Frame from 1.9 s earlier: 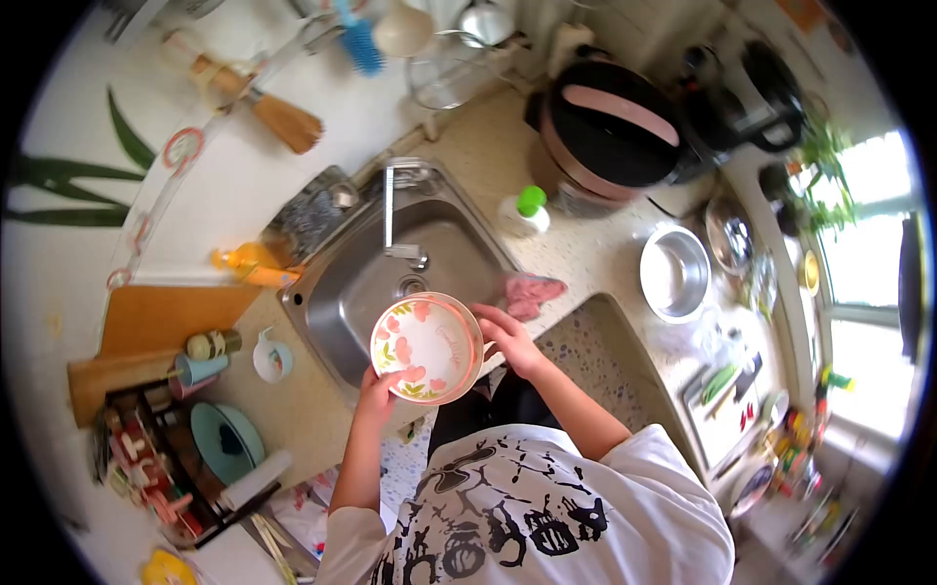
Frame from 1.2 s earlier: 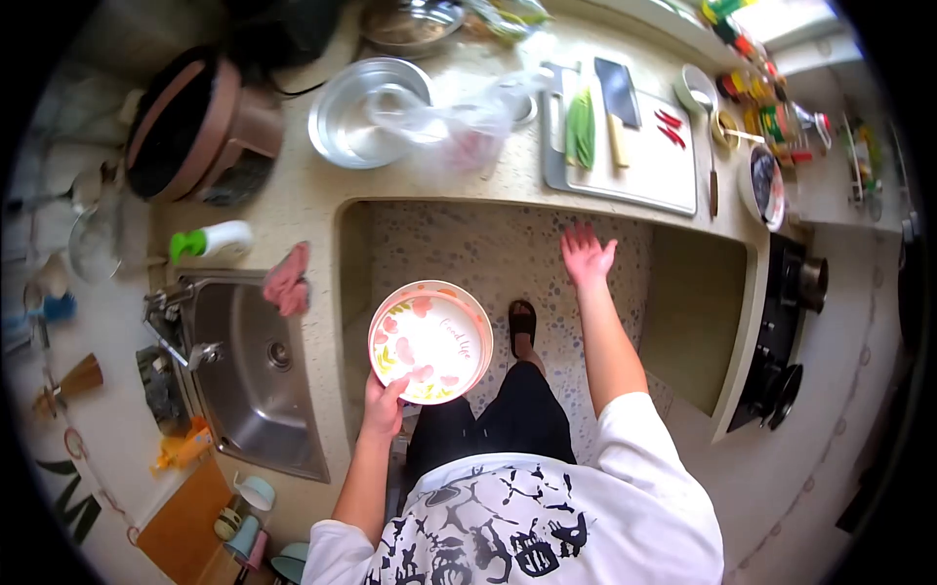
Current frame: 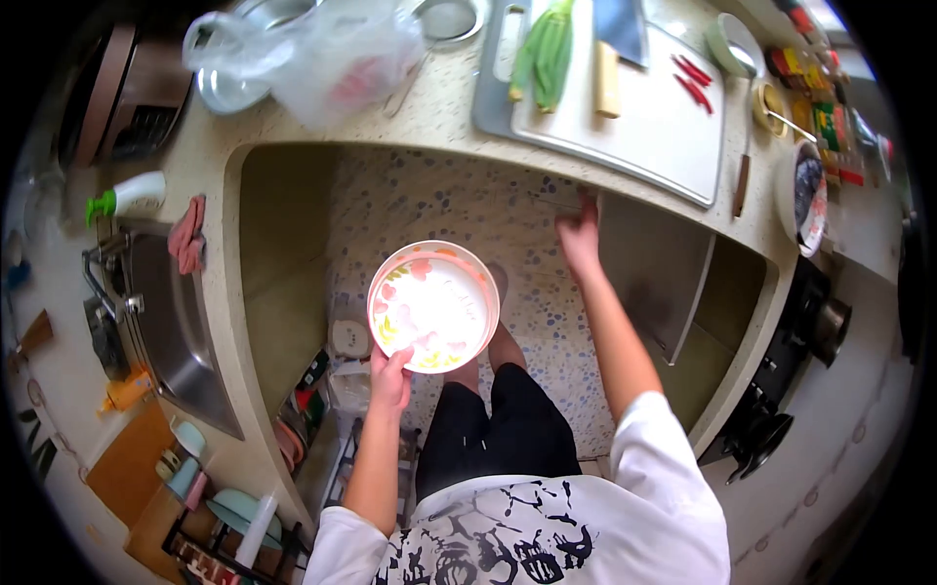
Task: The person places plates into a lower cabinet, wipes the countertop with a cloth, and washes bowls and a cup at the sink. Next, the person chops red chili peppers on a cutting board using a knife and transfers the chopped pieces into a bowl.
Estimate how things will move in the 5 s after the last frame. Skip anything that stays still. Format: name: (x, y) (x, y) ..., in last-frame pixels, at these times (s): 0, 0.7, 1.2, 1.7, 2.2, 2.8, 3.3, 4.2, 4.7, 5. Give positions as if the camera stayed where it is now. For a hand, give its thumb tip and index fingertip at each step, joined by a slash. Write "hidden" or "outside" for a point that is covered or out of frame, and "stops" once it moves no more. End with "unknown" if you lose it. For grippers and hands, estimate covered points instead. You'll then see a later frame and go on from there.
stack of pink floral plates: (433, 306) (382, 360) (433, 296) (468, 223) (529, 113) hidden hidden hidden hidden hidden
cabinet door with grey inner face: (651, 273) (622, 267) (622, 267) (622, 267) (622, 267) (622, 267) (622, 267) (626, 266) (591, 204) (587, 212)
cabinet door with grey inner face: hidden (353, 215) (319, 233) (319, 233) (319, 233) (319, 233) (319, 233) (427, 202) (454, 187) (438, 191)
left hand: (412, 346)/(397, 317) (363, 403)/(349, 372) (411, 334)/(399, 307) (446, 250)/(438, 232) (448, 285)/(447, 266) (438, 289)/(437, 268) (358, 308)/(349, 303) (490, 250)/(470, 261) (436, 309)/(434, 289) (327, 412)/(329, 396)
right hand: (558, 221)/(574, 197) (403, 326)/(410, 312) (464, 319)/(471, 295) (490, 248)/(491, 238) (545, 120)/(540, 112) (544, 74)/(540, 69) (540, 165)/(549, 149) (620, 321)/(617, 322) (567, 205)/(565, 205) (499, 290)/(509, 265)

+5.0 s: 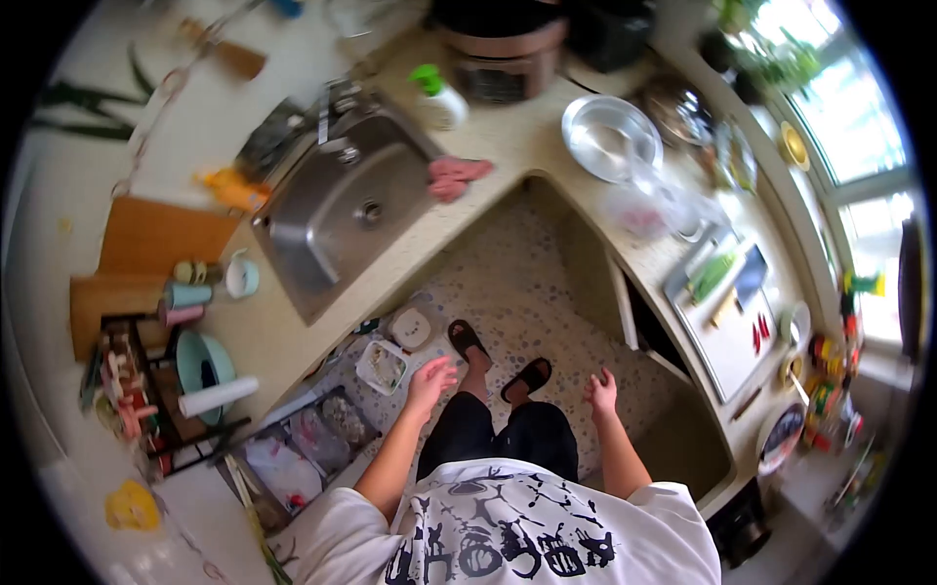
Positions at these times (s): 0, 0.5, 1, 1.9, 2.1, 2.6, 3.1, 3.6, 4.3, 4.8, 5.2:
left hand: (444, 366)/(449, 357) (281, 327)/(281, 322) (247, 284)/(232, 280) (345, 192)/(357, 175) (344, 194)/(354, 177) (292, 267)/(304, 260) (268, 278)/(282, 266) (267, 271)/(286, 259) (289, 253)/(299, 244) (297, 245)/(307, 237) (301, 238)/(312, 231)
right hand: (591, 376)/(601, 366) (504, 305)/(508, 295) (423, 212)/(417, 196) (341, 146)/(344, 136) (327, 161)/(335, 158) (300, 152)/(306, 149) (336, 266)/(323, 270) (353, 246)/(333, 243) (326, 224)/(313, 216) (358, 201)/(345, 193) (383, 228)/(371, 222)

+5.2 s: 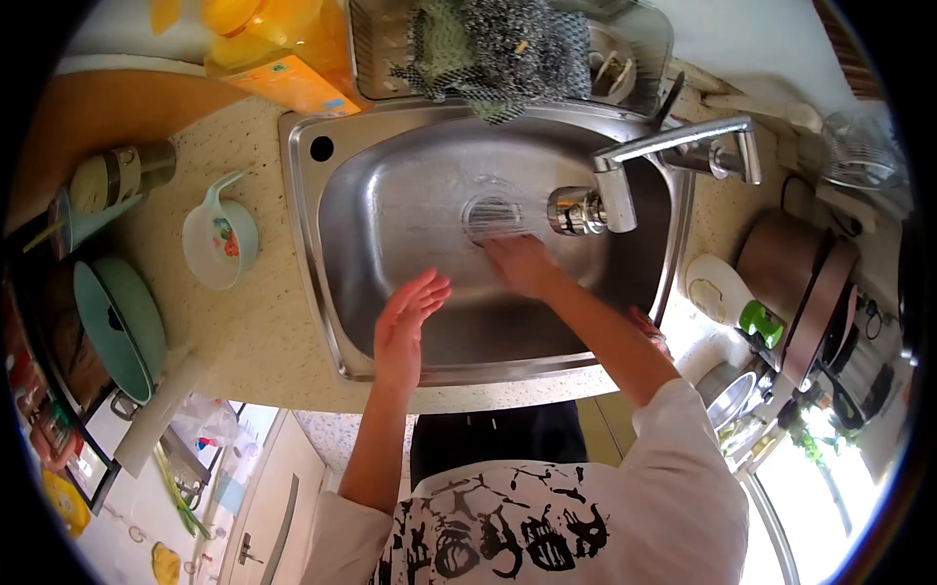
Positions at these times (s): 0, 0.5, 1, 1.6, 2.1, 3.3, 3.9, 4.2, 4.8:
light blue cup with handle: (220, 241) (220, 241) (290, 241) (502, 227) (525, 212) (470, 285) (477, 309) (519, 312) (493, 333)
pink cloth: (649, 331) (649, 331) (649, 331) (649, 331) (649, 331) (640, 343) (678, 318) (681, 335) (674, 352)
left hand: (414, 299)/(432, 273) (306, 282)/(262, 261) (308, 279)/(300, 271) (479, 231)/(503, 217) (526, 234)/(516, 223) (459, 298)/(462, 298) (468, 331)/(469, 323) (514, 331)/(509, 322) (492, 363)/(483, 347)
right hand: (498, 262)/(485, 232) (491, 273)/(493, 241) (511, 275)/(514, 239) (507, 245)/(520, 205) (580, 237)/(584, 208) (632, 375)/(653, 354) (676, 318)/(704, 313) (672, 339)/(702, 336) (674, 361)/(687, 344)

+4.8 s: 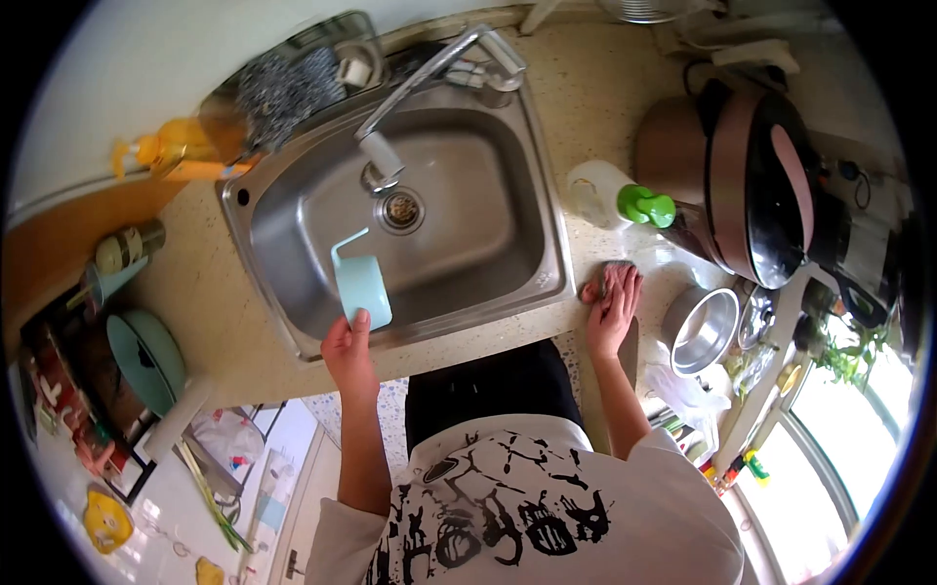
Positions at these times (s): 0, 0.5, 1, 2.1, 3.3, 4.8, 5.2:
light blue cup with handle: (363, 291) (300, 361) (256, 416) (221, 410) (165, 308) (185, 252) (185, 252)
pink cloth: (611, 285) (466, 328) (312, 368) (244, 308) (213, 243) (366, 365) (547, 308)
left hand: (360, 313)/(362, 305) (305, 386)/(310, 375) (275, 440)/(271, 434) (237, 429)/(235, 423) (181, 327)/(178, 326) (292, 416)/(281, 404) (354, 414)/(348, 400)
right hand: (608, 294)/(617, 273) (460, 341)/(449, 322) (316, 386)/(292, 371) (247, 325)/(225, 317) (207, 262)/(192, 240) (353, 382)/(349, 354) (532, 322)/(560, 296)

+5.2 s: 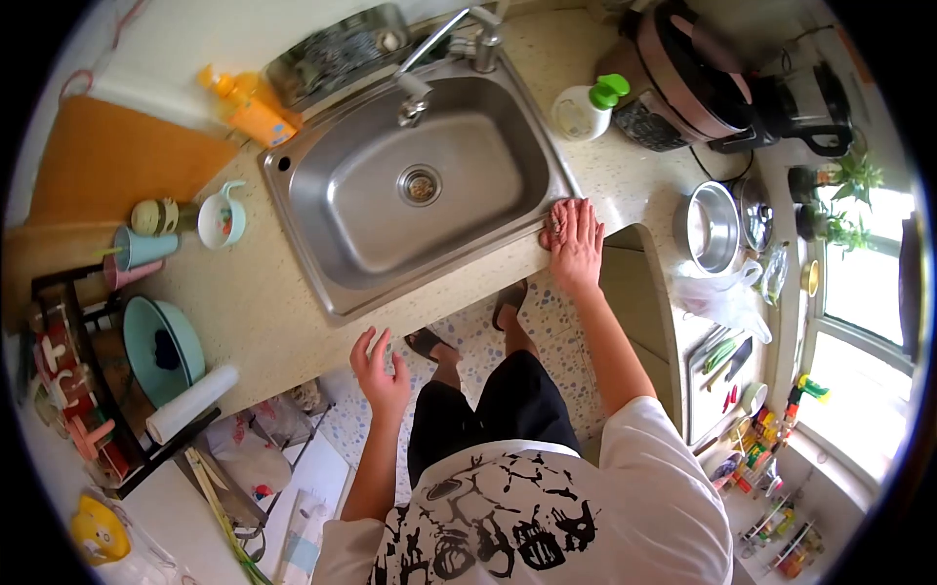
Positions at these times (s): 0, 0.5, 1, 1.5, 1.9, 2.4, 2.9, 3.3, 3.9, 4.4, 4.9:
pink cloth: (565, 227) (578, 182) (558, 150) (584, 192) stops
clear plastic bag with red chilies: (720, 300) (720, 300) (720, 300) (720, 300) (720, 300) (720, 300) (720, 300) (725, 309) (778, 338) (778, 309) (775, 309)
left hand: (394, 354)/(388, 331) (488, 304)/(488, 277) (514, 285)/(516, 258) (528, 257)/(536, 235) (539, 242)/(541, 230) (664, 310)/(665, 291) (745, 341)/(784, 320) (750, 309)/(747, 300) (806, 321)/(802, 323) (788, 308)/(784, 307) (739, 398)/(743, 387)
right hand: (555, 235)/(572, 201) (571, 209)/(570, 178) (550, 169)/(549, 142) (573, 215)/(575, 185) (637, 291)/(642, 291) (684, 407)/(677, 419) (673, 459)/(674, 456) (686, 450)/(685, 446) (762, 384)/(769, 370) (731, 421)/(737, 417) (735, 432)/(738, 433)

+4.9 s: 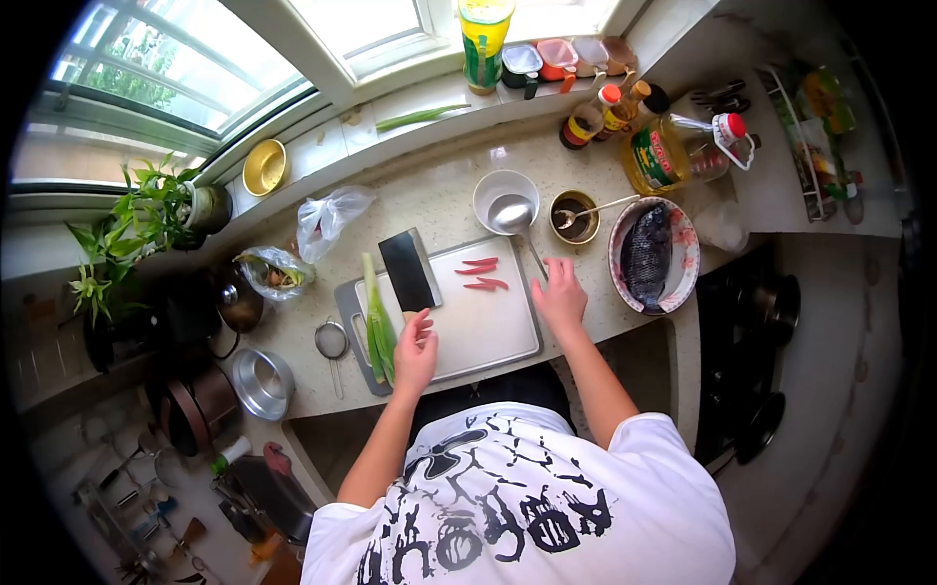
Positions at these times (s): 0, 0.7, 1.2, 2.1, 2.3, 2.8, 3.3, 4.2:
steel ladle with wooden handle: (533, 254) (534, 255) (401, 312) (306, 358) (304, 342) (299, 334) (298, 347) (298, 347)
small white bowl: (505, 202) (505, 202) (505, 202) (505, 202) (505, 202) (505, 202) (502, 215) (350, 399)
left hand: (432, 334)/(425, 311) (499, 308)/(500, 293) (440, 364)/(428, 345) (320, 389)/(324, 390) (314, 370)/(320, 371) (303, 360)/(301, 358) (338, 361)/(324, 346) (338, 417)/(345, 393)
right hand: (536, 281)/(546, 265) (550, 296)/(560, 299) (427, 371)/(428, 351) (471, 350)/(466, 335) (485, 344)/(481, 328) (508, 261)/(530, 250) (512, 238)/(516, 224) (372, 391)/(372, 371)

